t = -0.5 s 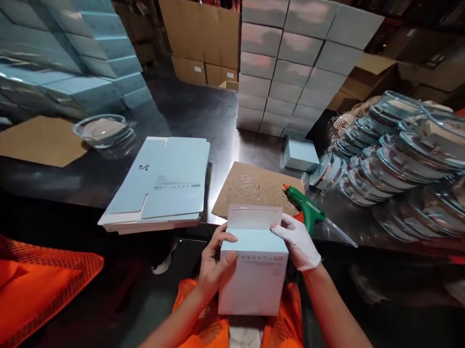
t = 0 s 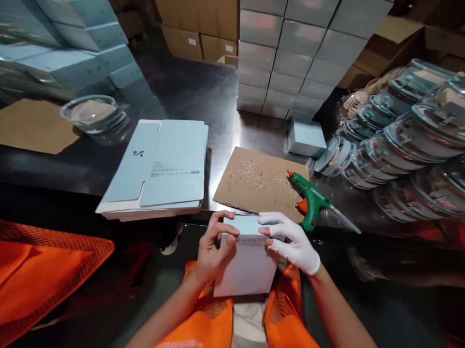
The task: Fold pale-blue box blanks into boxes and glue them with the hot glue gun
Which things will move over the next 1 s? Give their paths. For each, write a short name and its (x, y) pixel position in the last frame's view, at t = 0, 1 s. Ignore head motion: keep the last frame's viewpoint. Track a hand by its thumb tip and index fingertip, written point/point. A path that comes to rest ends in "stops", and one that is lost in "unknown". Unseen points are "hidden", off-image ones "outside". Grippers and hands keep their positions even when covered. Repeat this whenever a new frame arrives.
right hand: (267, 243)/(260, 232) (357, 199)/(350, 197)

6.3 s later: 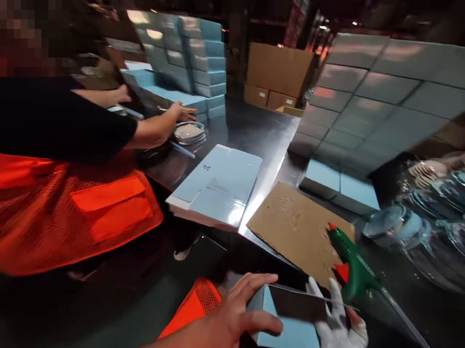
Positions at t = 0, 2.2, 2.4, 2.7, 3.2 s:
pale-blue box: (289, 319) (270, 301) (266, 299) (265, 300) (277, 318)
green hot glue gun: (354, 263) hidden (373, 322) (352, 258) (358, 263)
left hand: outside/(273, 317) (261, 282)/(260, 270) (257, 276)/(255, 265) (254, 276)/(253, 263) (261, 288)/(261, 265)

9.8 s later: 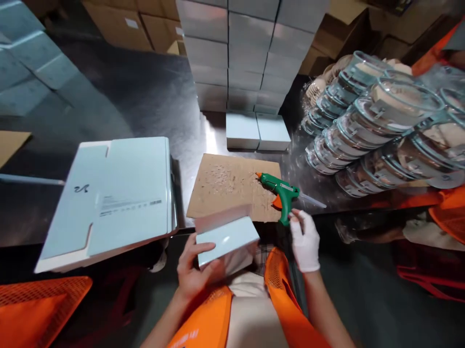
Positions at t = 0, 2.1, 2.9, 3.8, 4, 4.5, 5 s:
pale-blue box: (227, 242) (238, 236) (246, 243) (240, 223) (246, 212) (208, 157) (216, 125)
green hot glue gun: (281, 190) (295, 225) (291, 192) stops
left hand: (221, 254)/(217, 245) (229, 230)/(227, 225) (230, 235)/(227, 229) (222, 237)/(203, 198) (223, 230)/(209, 198) (198, 151)/(181, 134) (220, 116)/(213, 104)
right hand: (284, 215)/(286, 209) (281, 240)/(280, 237) (255, 207)/(253, 198) (261, 207)/(265, 170) (261, 205)/(276, 180) (300, 192)/(308, 168) (321, 195)/(315, 189)

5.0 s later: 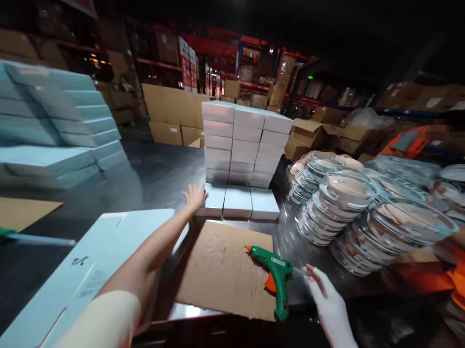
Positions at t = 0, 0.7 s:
left hand: (217, 194)/(213, 185) (223, 212)/(228, 201)
right hand: (307, 274)/(303, 266) (271, 213)/(272, 199)

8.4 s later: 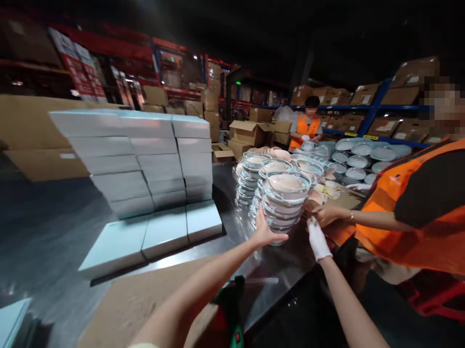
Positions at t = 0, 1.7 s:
stack of round glass containers: (282, 206) outside
left hand: (285, 237)/(259, 202) outside

